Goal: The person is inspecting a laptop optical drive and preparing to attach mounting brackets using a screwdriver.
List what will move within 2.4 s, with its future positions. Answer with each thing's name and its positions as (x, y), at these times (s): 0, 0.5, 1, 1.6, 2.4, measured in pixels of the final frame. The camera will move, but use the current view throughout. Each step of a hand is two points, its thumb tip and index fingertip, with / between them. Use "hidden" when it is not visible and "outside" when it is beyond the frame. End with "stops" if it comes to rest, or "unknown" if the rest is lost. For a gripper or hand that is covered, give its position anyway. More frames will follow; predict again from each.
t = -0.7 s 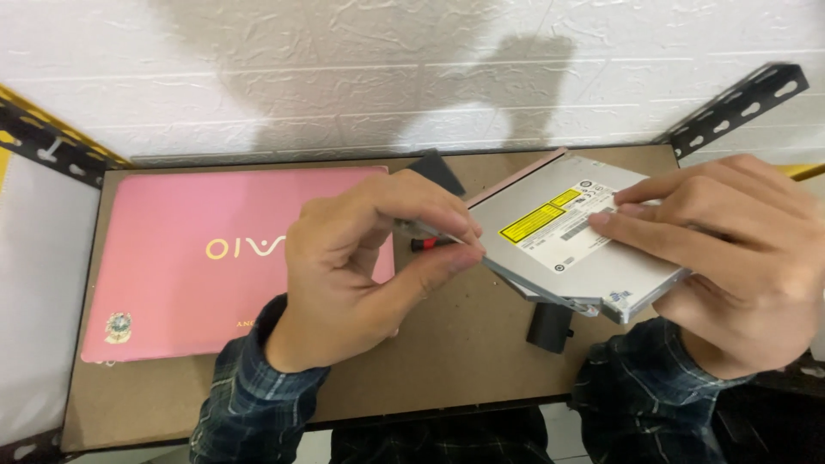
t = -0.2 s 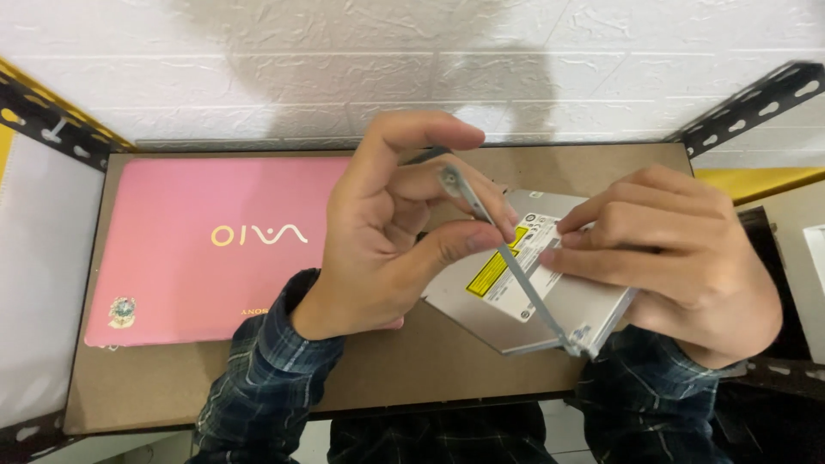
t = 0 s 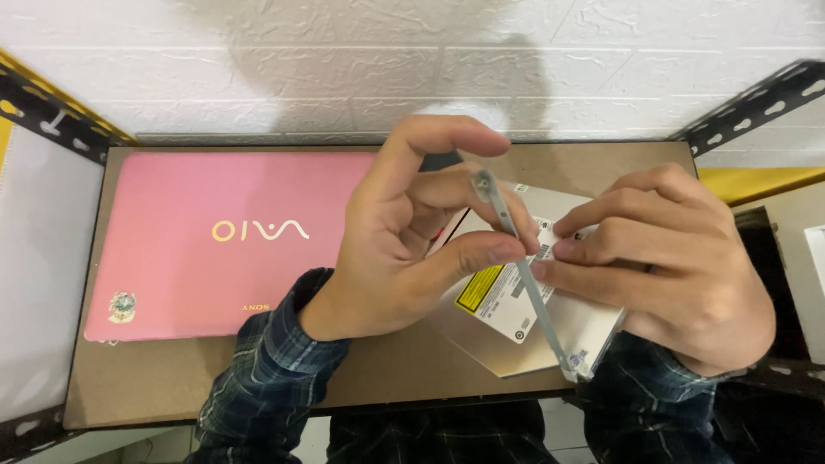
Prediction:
silver laptop optical drive: (526, 281) (557, 262) (578, 189) (579, 181) (562, 187)
thin metal mounting bracket: (527, 277) (528, 268) (564, 250) (565, 233) (555, 234)
left hand: (518, 247)/(495, 154) (495, 233)/(448, 182) (485, 232)/(435, 242) (485, 217)/(452, 195) (497, 220)/(414, 166)
right hand: (563, 265)/(538, 274) (630, 264)/(585, 251) (641, 266)/(645, 187) (649, 196)/(639, 174) (617, 232)/(619, 177)

